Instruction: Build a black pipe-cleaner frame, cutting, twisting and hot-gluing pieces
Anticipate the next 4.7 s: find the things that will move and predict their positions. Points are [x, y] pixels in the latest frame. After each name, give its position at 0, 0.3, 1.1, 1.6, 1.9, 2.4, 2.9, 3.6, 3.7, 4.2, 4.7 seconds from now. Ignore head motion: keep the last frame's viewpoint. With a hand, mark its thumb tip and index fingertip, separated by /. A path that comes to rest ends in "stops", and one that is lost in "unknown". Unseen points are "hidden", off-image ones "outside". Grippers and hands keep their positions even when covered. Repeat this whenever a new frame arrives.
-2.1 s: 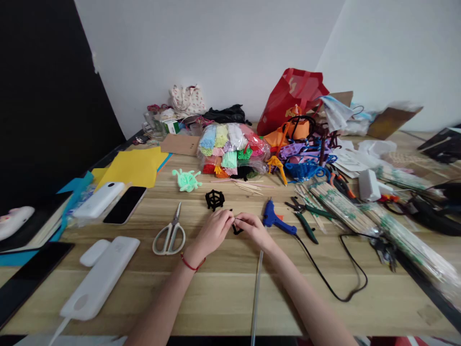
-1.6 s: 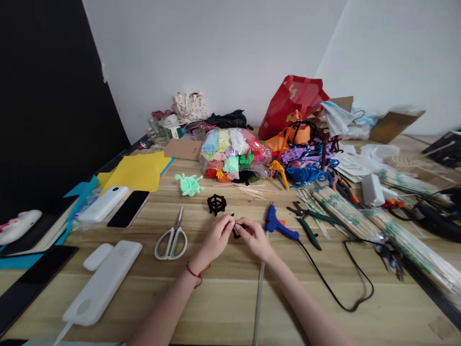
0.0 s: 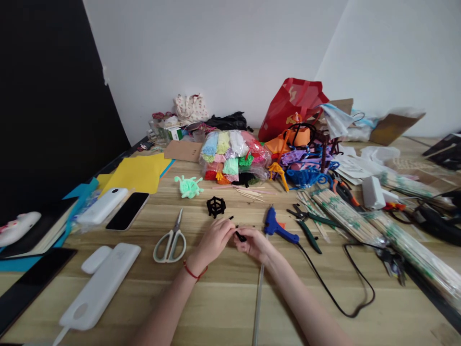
black pipe-cleaner ring frame: [241, 236] [235, 237] [234, 232] [234, 232] [232, 236] [235, 235] [236, 231] [239, 229] [239, 229] [238, 226] [235, 227]
left hand: [234, 230]/[234, 237] [234, 226]/[234, 234] [231, 223]/[234, 222] [231, 225]/[230, 227] [232, 227]/[232, 229] [234, 225]/[236, 228] [238, 232]/[235, 226] [237, 231]/[238, 226] [237, 231]/[237, 226] [237, 230]/[234, 222] [232, 225]/[234, 221]
right hand: [237, 233]/[236, 236] [233, 231]/[233, 237] [236, 226]/[233, 232] [237, 227]/[235, 226] [235, 234]/[234, 230] [238, 232]/[232, 225] [239, 231]/[233, 227] [242, 227]/[238, 225] [242, 226]/[239, 224] [241, 225]/[240, 229] [237, 228]/[235, 228]

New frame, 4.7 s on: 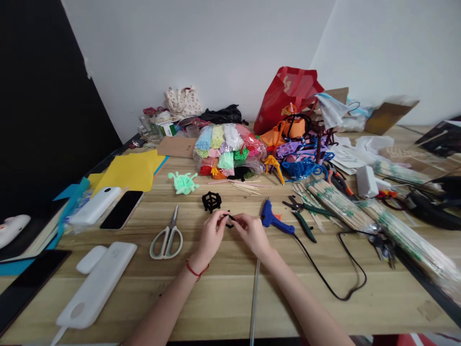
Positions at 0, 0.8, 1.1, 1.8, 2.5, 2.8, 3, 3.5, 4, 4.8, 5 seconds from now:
short black pipe-cleaner piece: [228, 210] [228, 210] [228, 210] [228, 213] [222, 218] [224, 220] [227, 219] [225, 216] [228, 217] stops
left hand: [227, 219]/[230, 216] [230, 220]/[230, 220] [228, 219]/[228, 218] [222, 224]/[231, 218] [222, 222]/[226, 221] [228, 224]/[230, 225] [230, 220]/[231, 218] [224, 214]/[227, 215] [227, 218]/[231, 215] stops
right hand: [232, 221]/[231, 222] [235, 219]/[234, 221] [234, 219]/[235, 221] [235, 220]/[234, 217] [237, 215]/[240, 215] [235, 218]/[237, 217] [233, 221]/[233, 218] [233, 219]/[231, 219] [234, 219]/[229, 221] [232, 220]/[231, 218] [234, 218]/[233, 218]

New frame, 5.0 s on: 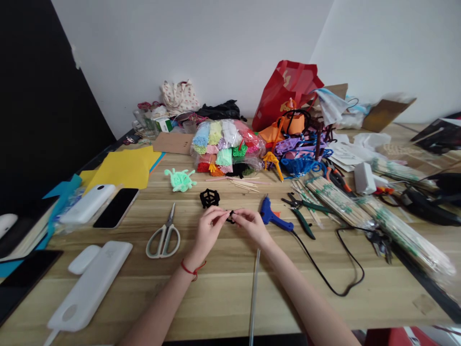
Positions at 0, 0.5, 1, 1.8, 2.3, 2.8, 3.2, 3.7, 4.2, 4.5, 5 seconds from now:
black pipe-cleaner ring frame: [231, 217] [233, 217] [229, 227] [233, 234] [229, 223] [235, 233] [229, 221] [232, 231] [232, 229] stops
left hand: [229, 215]/[232, 215] [226, 215]/[234, 214] [227, 220]/[227, 227] [232, 226]/[231, 230] [228, 217]/[228, 225] [231, 225]/[230, 231] [227, 218]/[228, 226] stops
right hand: [233, 216]/[232, 215] [235, 215]/[234, 216] [227, 224]/[227, 226] [234, 228]/[232, 227] [231, 224]/[228, 229] [232, 228]/[233, 231] [229, 225]/[226, 229] [231, 225]/[232, 228] unknown

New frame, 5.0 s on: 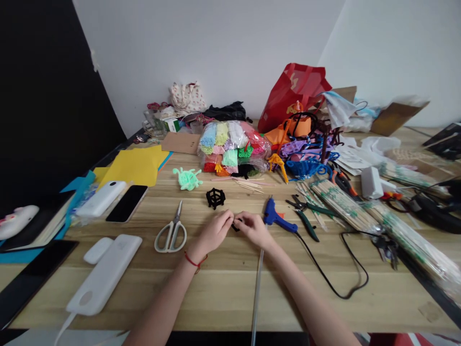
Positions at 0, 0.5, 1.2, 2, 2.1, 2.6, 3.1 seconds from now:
left hand: [233, 219]/[233, 226] [233, 217]/[232, 226] [233, 217]/[233, 214] [236, 225]/[236, 225] [235, 223]/[236, 224] [232, 218]/[232, 218] [232, 215]/[232, 212]
right hand: [235, 222]/[232, 223] [234, 220]/[233, 223] [237, 218]/[233, 212] [239, 220]/[232, 215] [239, 219]/[233, 214] [241, 218]/[236, 216] [237, 217]/[237, 217]

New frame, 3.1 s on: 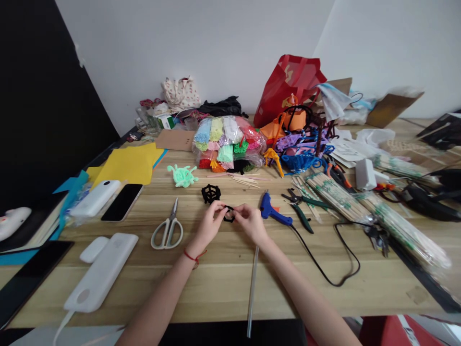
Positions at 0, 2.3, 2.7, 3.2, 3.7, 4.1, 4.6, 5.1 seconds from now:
black pipe-cleaner ring frame: [229, 213] [227, 213] [227, 213] [228, 210] [239, 211] stops
left hand: [227, 210]/[227, 208] [226, 212]/[229, 212] [226, 212]/[230, 211] [226, 208]/[226, 206] [152, 192]/[135, 194] [143, 192]/[122, 192] [143, 193]/[121, 186] [230, 209]/[230, 205]

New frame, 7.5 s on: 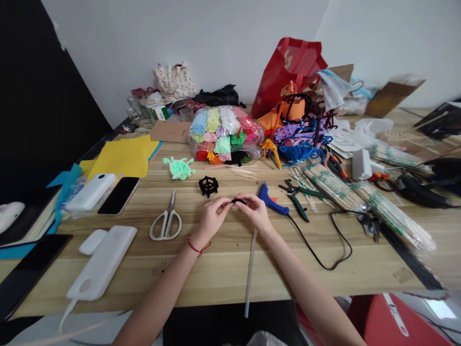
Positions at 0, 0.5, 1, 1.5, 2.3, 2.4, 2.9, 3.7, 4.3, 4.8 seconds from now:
right hand: [238, 204]/[238, 199] [240, 206]/[242, 199] [237, 207]/[238, 199] [238, 204]/[235, 198] [240, 202]/[238, 200] [238, 203]/[238, 201] [239, 204]/[239, 204] [238, 207]/[240, 205] [237, 208]/[240, 205] [240, 210]/[253, 218]

